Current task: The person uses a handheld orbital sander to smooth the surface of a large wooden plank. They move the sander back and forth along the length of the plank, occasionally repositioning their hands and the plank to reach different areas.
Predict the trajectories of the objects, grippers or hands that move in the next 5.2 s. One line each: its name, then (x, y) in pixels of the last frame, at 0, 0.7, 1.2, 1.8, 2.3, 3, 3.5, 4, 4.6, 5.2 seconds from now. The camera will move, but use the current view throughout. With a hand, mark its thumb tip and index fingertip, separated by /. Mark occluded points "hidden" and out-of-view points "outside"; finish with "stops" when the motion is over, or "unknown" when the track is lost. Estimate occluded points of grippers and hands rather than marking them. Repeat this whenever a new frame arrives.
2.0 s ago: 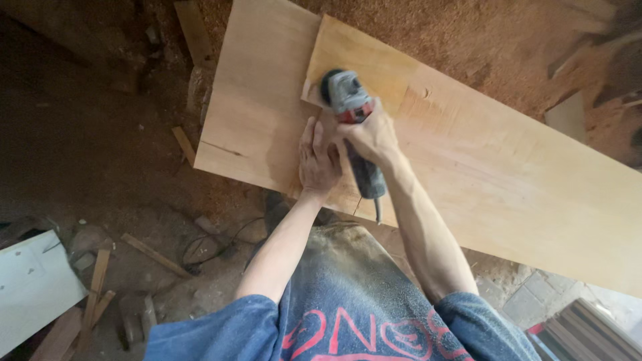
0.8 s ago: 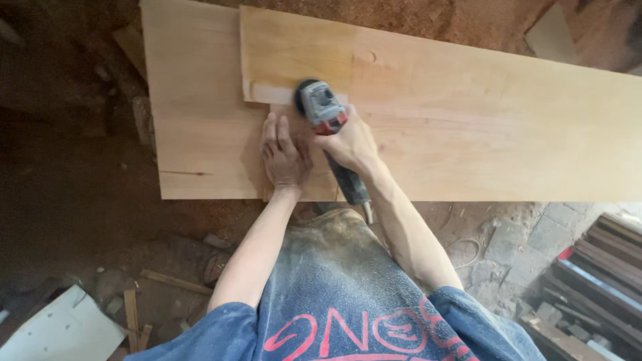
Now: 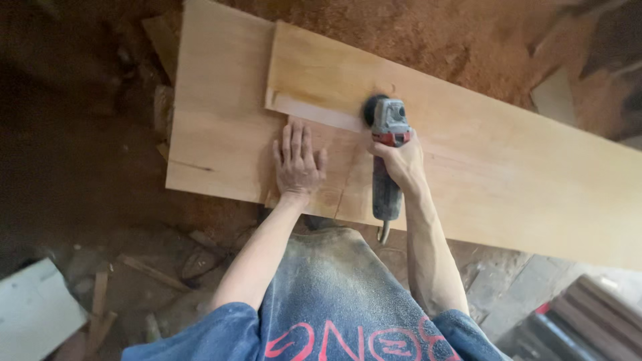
grey and red corded sander: (389, 150) (316, 121) (398, 110) (362, 120) (341, 95) (414, 104) (427, 110) (345, 70) (312, 58) (348, 74)
right hand: (372, 147)/(380, 139) (293, 124)/(314, 102) (378, 103)/(387, 89) (344, 120)/(366, 102) (322, 93)/(345, 75) (400, 95)/(410, 85) (412, 99)/(422, 88) (326, 67)/(334, 60) (290, 54)/(300, 44) (326, 69)/(339, 63)

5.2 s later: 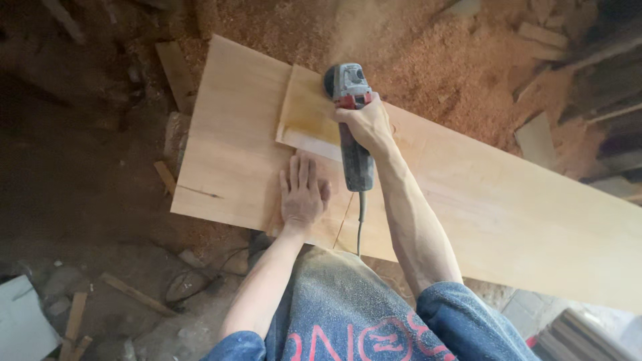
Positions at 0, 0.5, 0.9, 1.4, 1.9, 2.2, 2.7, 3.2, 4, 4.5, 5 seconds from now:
grey and red corded sander: (354, 118) (418, 150) (400, 146) (326, 129) (316, 153) (327, 144) (406, 195) (347, 192) (381, 170) (426, 178) (380, 142)
left hand: (326, 182)/(311, 159) (326, 182)/(308, 157) (324, 182)/(306, 159) (316, 180)/(301, 159) (305, 180)/(288, 162) (307, 178)/(293, 160) (322, 179)/(307, 154) (319, 180)/(299, 158) (333, 191)/(327, 163) stops
right hand: (335, 113)/(346, 108) (406, 140)/(413, 130) (387, 134)/(393, 122) (307, 134)/(315, 116) (296, 162)/(309, 137) (306, 147)/(320, 129) (391, 189)/(397, 182) (334, 194)/(357, 172) (370, 166)/(390, 154) (414, 172)/(426, 164) (368, 140)/(390, 128)

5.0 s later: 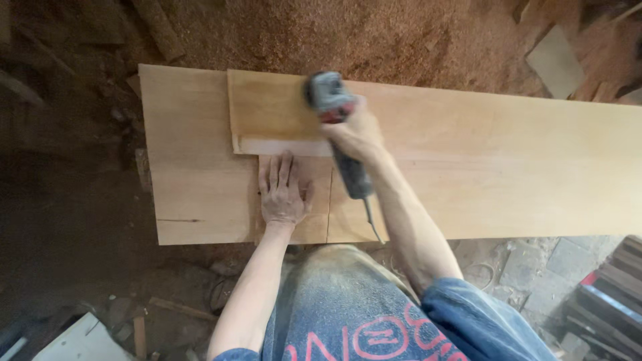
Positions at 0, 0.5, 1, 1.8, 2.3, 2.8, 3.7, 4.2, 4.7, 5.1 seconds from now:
grey and red corded sander: (340, 126) (383, 121) (477, 138) (448, 215) (366, 205) (319, 210) (335, 215) (367, 218) (280, 226) (302, 245)
left hand: (310, 183)/(294, 158) (308, 182)/(294, 160) (308, 182)/(292, 157) (303, 179)/(290, 155) (300, 177)/(289, 154) (259, 167)/(264, 145) (270, 164)/(258, 133) (266, 153)/(260, 130) (242, 148)/(261, 132) (265, 168)/(264, 136)
right hand: (325, 129)/(348, 107) (369, 119)/(382, 103) (463, 131)/(470, 124) (435, 204)/(449, 193) (353, 202)/(372, 188) (302, 209)/(329, 193) (318, 215)/(344, 197) (352, 218)/(374, 203) (264, 227)/(294, 196) (285, 244)/(314, 225)

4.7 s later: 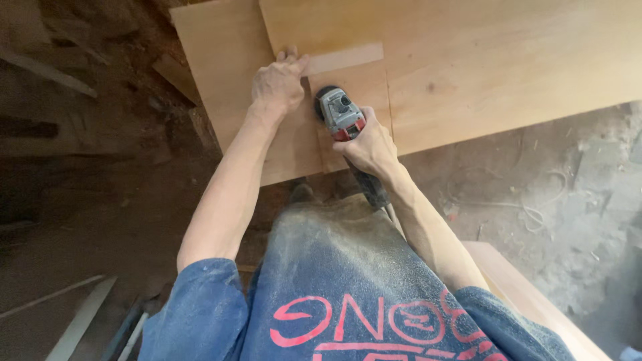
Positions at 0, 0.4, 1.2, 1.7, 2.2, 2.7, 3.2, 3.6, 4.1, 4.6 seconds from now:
grey and red corded sander: (351, 142) (376, 159) (411, 188) (419, 187) (356, 182) (348, 166) (407, 171) (363, 194) (393, 196) (480, 171)
left hand: (291, 78)/(305, 57) (318, 94)/(309, 60) (332, 114)/(324, 69) (331, 113)/(324, 69) (323, 103)/(323, 69) (307, 93)/(324, 70) (332, 116)/(323, 67) (332, 118)/(325, 65) stops
right hand: (337, 145)/(357, 110) (360, 161)/(383, 137) (391, 187)/(416, 164) (401, 183)/(425, 168) (340, 188)/(363, 154) (331, 174)/(354, 139) (391, 170)/(418, 149) (348, 205)/(370, 169) (379, 200)/(404, 174) (464, 165)/(484, 157)

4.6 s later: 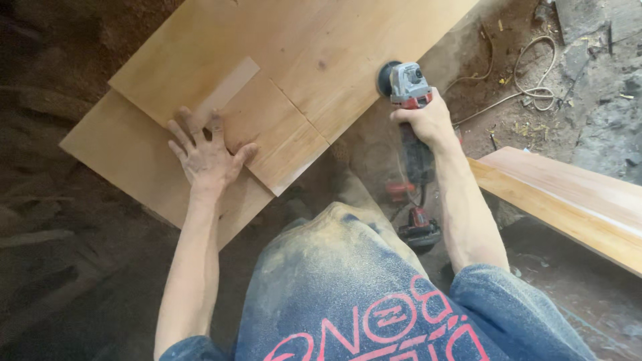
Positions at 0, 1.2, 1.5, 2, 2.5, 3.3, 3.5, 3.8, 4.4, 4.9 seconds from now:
grey and red corded sander: (413, 114) (285, 186) (261, 156) (368, 86) (276, 96) (244, 135) (224, 120) (224, 120) (293, 47) (171, 85)
left hand: (255, 149)/(214, 111) (197, 153)/(185, 130) (201, 154)/(177, 135) (265, 129)/(224, 114) (233, 144)/(200, 146) (233, 146)/(202, 154) (232, 147)/(201, 151) (234, 141)/(201, 145) (265, 125)/(222, 112) (251, 127)/(217, 118)
right hand: (393, 118)/(412, 96) (275, 202)/(280, 157) (249, 171)/(259, 127) (348, 89)/(361, 68) (260, 105)/(265, 90) (235, 155)/(233, 120) (216, 142)/(215, 106) (214, 138)/(214, 102) (272, 52)/(271, 34) (152, 97)/(157, 55)

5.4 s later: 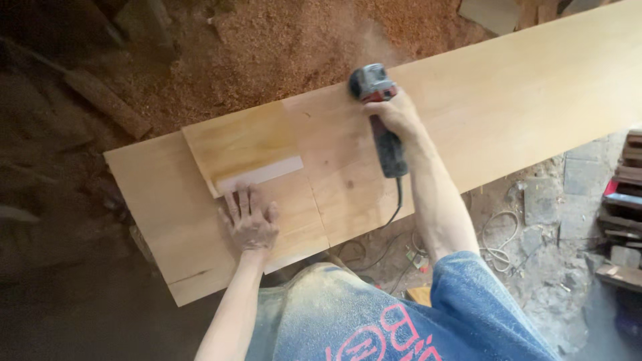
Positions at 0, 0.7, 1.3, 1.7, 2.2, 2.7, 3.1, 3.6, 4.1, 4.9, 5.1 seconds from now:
grey and red corded sander: (381, 113) (325, 181) (388, 157) (290, 167) (417, 168) (321, 245) (393, 254) (299, 298) (301, 265) (441, 239) (492, 214)
left hand: (273, 204)/(251, 184) (272, 204)/(260, 185) (279, 206)/(266, 183) (278, 205)/(266, 185) (279, 205)/(265, 184) (265, 208)/(255, 184) (273, 216)/(264, 183) (269, 230)/(274, 206) (226, 261)/(225, 245) (356, 198)/(346, 166) (362, 189)/(352, 158)
right hand: (365, 111)/(374, 97) (312, 183)/(334, 161) (371, 152)/(375, 142) (278, 175)/(294, 144) (402, 162)/(409, 151) (311, 256)/(327, 221) (374, 251)/(391, 237) (286, 313)/(306, 271) (287, 272)/(312, 244) (428, 236)/(444, 223) (480, 210)/(489, 199)

